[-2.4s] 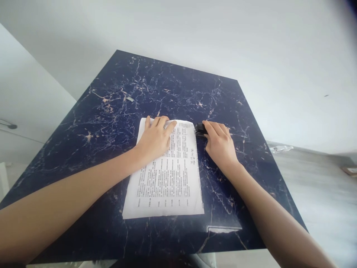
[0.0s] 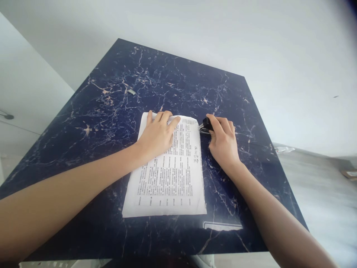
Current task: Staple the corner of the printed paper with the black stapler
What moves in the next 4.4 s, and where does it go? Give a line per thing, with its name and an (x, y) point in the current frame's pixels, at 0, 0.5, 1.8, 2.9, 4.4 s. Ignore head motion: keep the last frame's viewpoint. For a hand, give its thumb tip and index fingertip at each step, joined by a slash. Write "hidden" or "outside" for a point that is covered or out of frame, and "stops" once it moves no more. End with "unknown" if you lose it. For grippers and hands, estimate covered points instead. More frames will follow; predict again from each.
black stapler: (209, 126) (209, 127) (209, 126) (209, 127) (222, 126)
left hand: (170, 131)/(181, 119) (170, 132)/(181, 119) (170, 130)/(180, 119) (170, 131)/(180, 120) (175, 132)/(179, 132)
right hand: (215, 134)/(206, 114) (214, 134)/(205, 115) (216, 135)/(204, 116) (216, 135)/(202, 118) (226, 134)/(227, 115)

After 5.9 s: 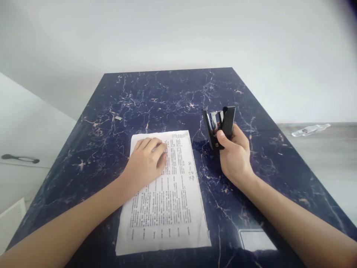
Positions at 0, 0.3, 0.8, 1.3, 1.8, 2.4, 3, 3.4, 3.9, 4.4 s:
black stapler: (219, 127) (220, 128) (215, 130) (209, 132) (208, 126) (187, 141) (184, 140) (184, 139) (186, 141) (185, 142)
left hand: (163, 153)/(167, 150) (162, 155)/(168, 149) (162, 164)/(178, 153) (163, 164)/(181, 154) (174, 173)/(185, 162) (178, 168)/(166, 159) (175, 165)/(164, 142) (174, 162)/(165, 141) (165, 153)/(161, 139) (137, 130)/(156, 131)

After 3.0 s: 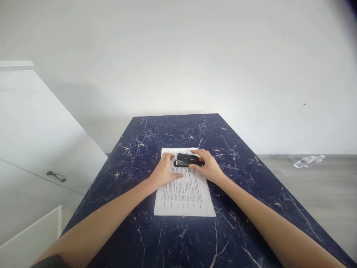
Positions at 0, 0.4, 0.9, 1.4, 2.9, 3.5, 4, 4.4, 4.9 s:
black stapler: (189, 160) (188, 160) (189, 161) (188, 160) (181, 162) stops
left hand: (183, 175)/(176, 159) (182, 173)/(176, 158) (176, 167)/(173, 157) (161, 150)/(171, 151) (183, 179)/(184, 172) (162, 153)/(164, 151) (142, 151)/(148, 146) (144, 149)/(149, 145) (161, 150)/(166, 148)
right hand: (193, 161)/(192, 154) (197, 156)/(194, 155) (192, 166)/(193, 160) (200, 167)/(190, 164) (187, 179)/(182, 169) (208, 155)/(202, 152) (224, 149)/(225, 149) (223, 149)/(221, 149) (226, 150)/(221, 147)

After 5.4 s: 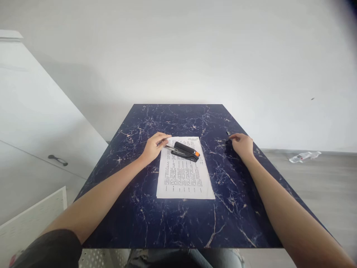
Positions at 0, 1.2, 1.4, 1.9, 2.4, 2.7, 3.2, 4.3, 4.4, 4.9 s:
black stapler: (185, 151) (184, 152) (184, 152) (184, 152) (185, 151) (186, 151) (186, 151) (225, 159) stops
printed paper sheets: (184, 166) (184, 166) (184, 166) (184, 166) (184, 166) (184, 166) (184, 166) (229, 175) stops
left hand: (168, 141)/(171, 137) (172, 149)/(174, 146) (172, 149)/(174, 147) (172, 149)/(173, 147) (167, 142)/(169, 142) (162, 142)/(165, 144) (174, 149)/(174, 144) (165, 144)/(167, 145) stops
right hand: (235, 140)/(230, 139) (198, 152)/(189, 145) (198, 152)/(190, 144) (198, 152)/(190, 144) (194, 154)/(191, 144) (190, 157)/(190, 148) (189, 157)/(189, 149) (238, 167)/(233, 162) (243, 156)/(239, 156) (247, 141)/(252, 145)

